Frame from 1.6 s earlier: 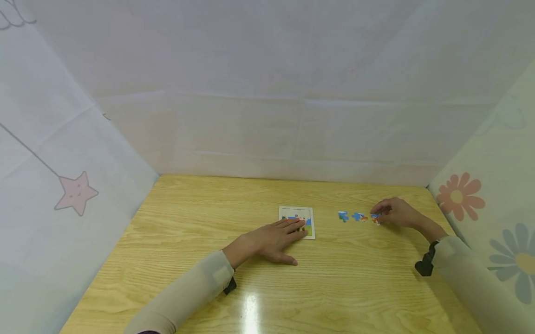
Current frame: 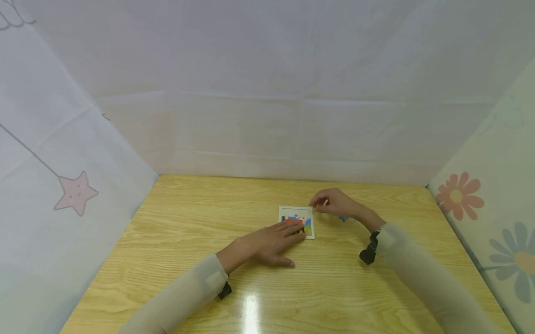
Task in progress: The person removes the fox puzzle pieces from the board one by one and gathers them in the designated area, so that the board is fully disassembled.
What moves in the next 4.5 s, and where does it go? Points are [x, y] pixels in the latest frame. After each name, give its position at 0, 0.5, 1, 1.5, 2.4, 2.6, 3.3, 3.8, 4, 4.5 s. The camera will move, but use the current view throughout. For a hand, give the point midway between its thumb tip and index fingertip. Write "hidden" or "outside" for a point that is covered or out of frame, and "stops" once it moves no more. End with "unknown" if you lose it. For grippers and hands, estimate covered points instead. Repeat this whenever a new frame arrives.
orange puzzle piece with dark green edge: [285, 219] [285, 219] [285, 219] [285, 219] [286, 222] [287, 222] [287, 220] [291, 215] [293, 214] [304, 214]
right hand: [306, 208] [291, 210] [283, 214] [280, 216] [279, 217] [279, 218] [279, 216] [282, 211] [285, 210] [296, 210]

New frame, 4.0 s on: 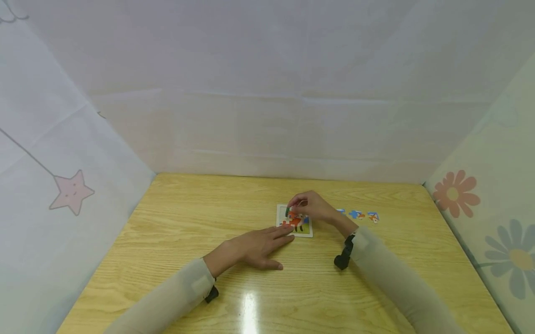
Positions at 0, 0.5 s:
right hand: [283, 209] [294, 208]

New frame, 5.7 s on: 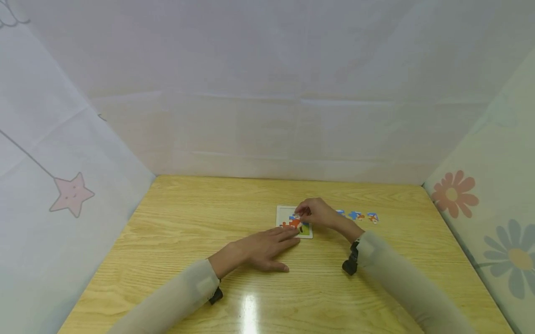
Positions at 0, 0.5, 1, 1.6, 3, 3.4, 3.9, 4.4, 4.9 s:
orange and blue fox body puzzle piece: [294, 222] [295, 223] [295, 222] [295, 222] [297, 217] [301, 217] [309, 216] [320, 218] [331, 219]
right hand: [290, 217] [289, 217] [289, 218] [289, 216] [292, 212] [296, 211] [304, 209] [314, 211] [325, 212]

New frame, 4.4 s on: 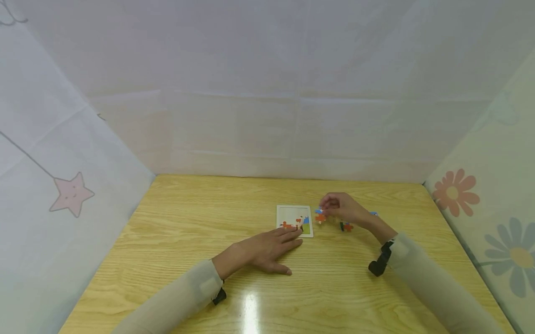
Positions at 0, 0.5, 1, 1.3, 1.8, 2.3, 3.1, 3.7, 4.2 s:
orange and blue fox body puzzle piece: [320, 217] [331, 219] [340, 221] [344, 222] [352, 224] [359, 226] stops
right hand: [314, 210] [325, 211] [333, 213] [338, 215] [345, 217] [352, 219] [355, 221] [355, 222] [351, 219]

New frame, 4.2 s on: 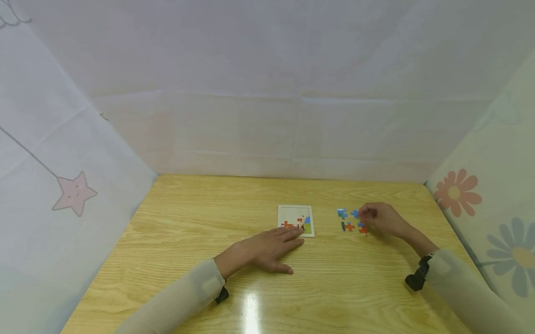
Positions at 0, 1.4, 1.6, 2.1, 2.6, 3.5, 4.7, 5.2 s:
white, orange and blue fox chest puzzle piece: [304, 220] [304, 220] [304, 220] [305, 221] [305, 221] [305, 219] [308, 217] [320, 217]
right hand: [353, 218] [303, 214] [301, 215] [298, 218] [298, 219] [298, 217] [301, 215] [313, 214]

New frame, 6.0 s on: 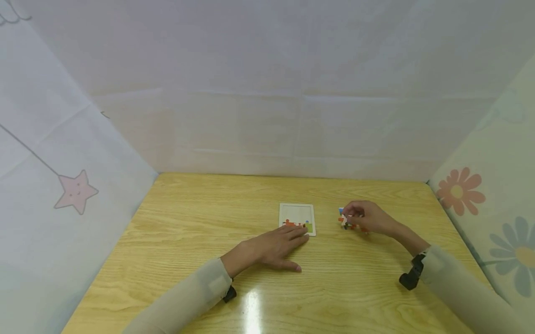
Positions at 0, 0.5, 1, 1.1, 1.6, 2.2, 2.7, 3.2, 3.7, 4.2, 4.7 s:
white, orange and blue fox chest puzzle piece: [344, 220] [356, 221] [368, 223] [370, 224] [379, 225] [383, 228] [382, 227] [382, 229] hidden hidden hidden
right hand: [338, 217] [350, 218] [360, 220] [362, 221] [371, 222] [374, 226] [375, 227] [359, 219] [330, 212] [308, 211] [295, 211]

